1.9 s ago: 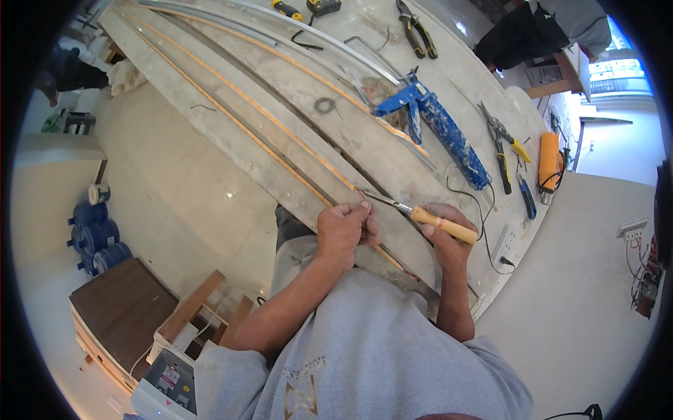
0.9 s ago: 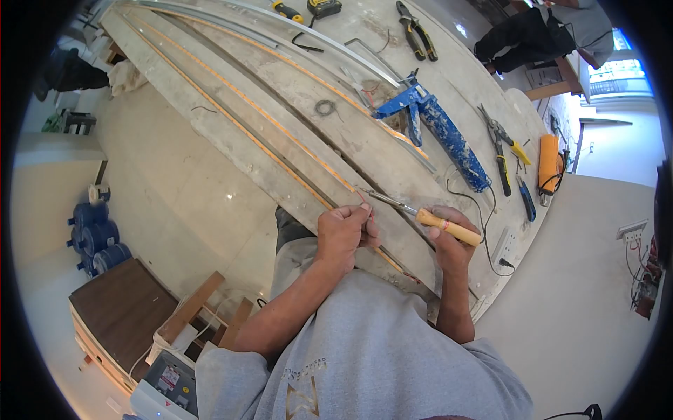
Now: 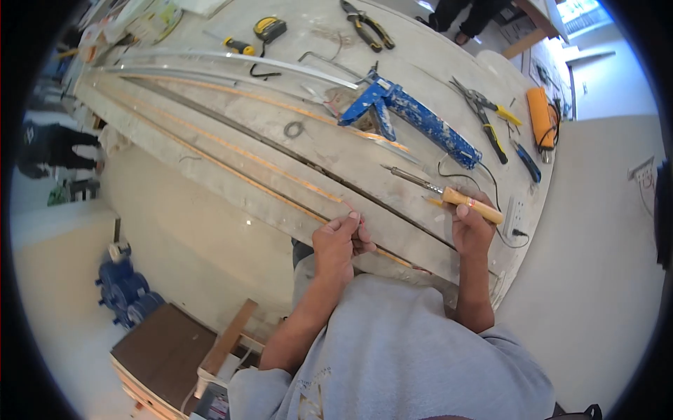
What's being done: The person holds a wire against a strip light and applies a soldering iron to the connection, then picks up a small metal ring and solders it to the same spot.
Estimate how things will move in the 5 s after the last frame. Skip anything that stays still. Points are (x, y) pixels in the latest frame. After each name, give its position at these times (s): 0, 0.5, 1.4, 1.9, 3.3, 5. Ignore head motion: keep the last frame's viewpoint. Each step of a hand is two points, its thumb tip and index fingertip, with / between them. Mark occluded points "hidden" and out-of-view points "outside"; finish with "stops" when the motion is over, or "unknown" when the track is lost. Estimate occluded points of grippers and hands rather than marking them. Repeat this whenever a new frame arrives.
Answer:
wooden-handled soldering iron: (449, 195) (446, 202) (414, 213) (414, 213) (381, 148) (380, 147)
right hand: (463, 205)/(462, 187) (460, 215)/(458, 196) (421, 225)/(424, 206) (421, 225)/(423, 205) (391, 157)/(390, 140) (394, 154)/(390, 136)

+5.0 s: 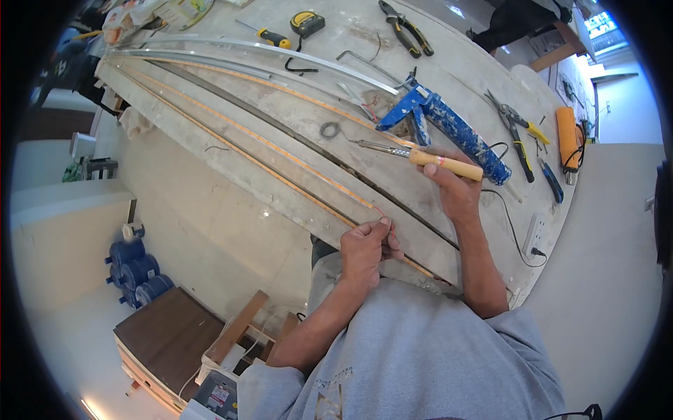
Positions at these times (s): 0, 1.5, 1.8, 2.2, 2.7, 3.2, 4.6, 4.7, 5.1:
wooden-handled soldering iron: (419, 157) (419, 154) (421, 154) (421, 153) (433, 188) (440, 207) stops
right hand: (432, 165)/(429, 147) (430, 161)/(429, 147) (432, 162)/(430, 147) (433, 161)/(432, 146) (447, 190)/(444, 175) (454, 214)/(450, 195) (453, 219)/(451, 198) (453, 219)/(450, 199) (451, 221)/(448, 203)

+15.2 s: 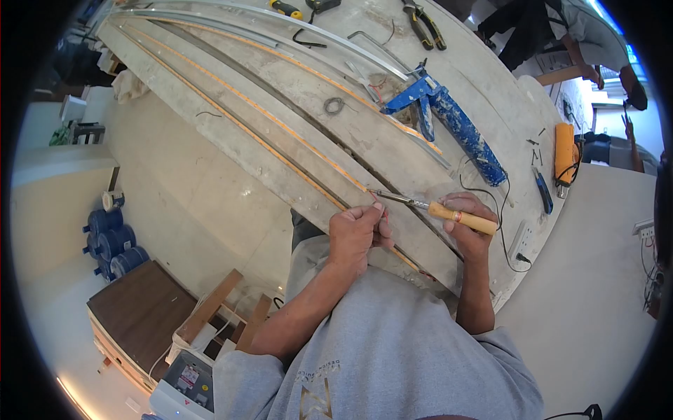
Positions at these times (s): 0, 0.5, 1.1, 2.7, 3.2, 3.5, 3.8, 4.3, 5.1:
right hand: (445, 223)/(448, 203) (448, 223)/(452, 203) (444, 225)/(449, 204) (443, 224)/(448, 204) (443, 222)/(448, 201) (444, 218)/(447, 202) (447, 213)/(448, 200) (456, 209)/(453, 194) (452, 204)/(451, 193)

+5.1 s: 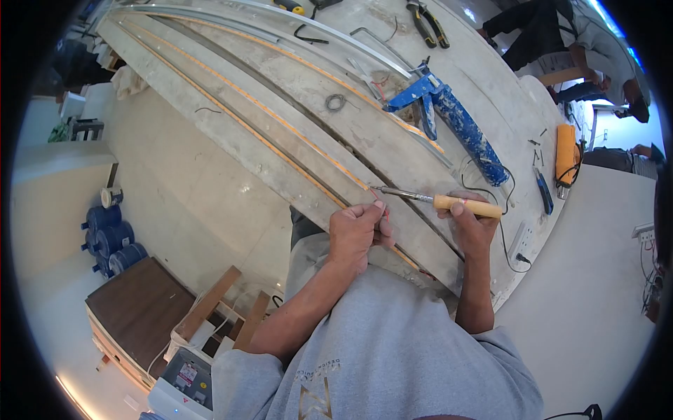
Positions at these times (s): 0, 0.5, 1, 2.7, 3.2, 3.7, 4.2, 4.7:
right hand: (455, 204)/(453, 193) (460, 206)/(456, 193) (463, 207)/(459, 195) (450, 211)/(451, 198) stops

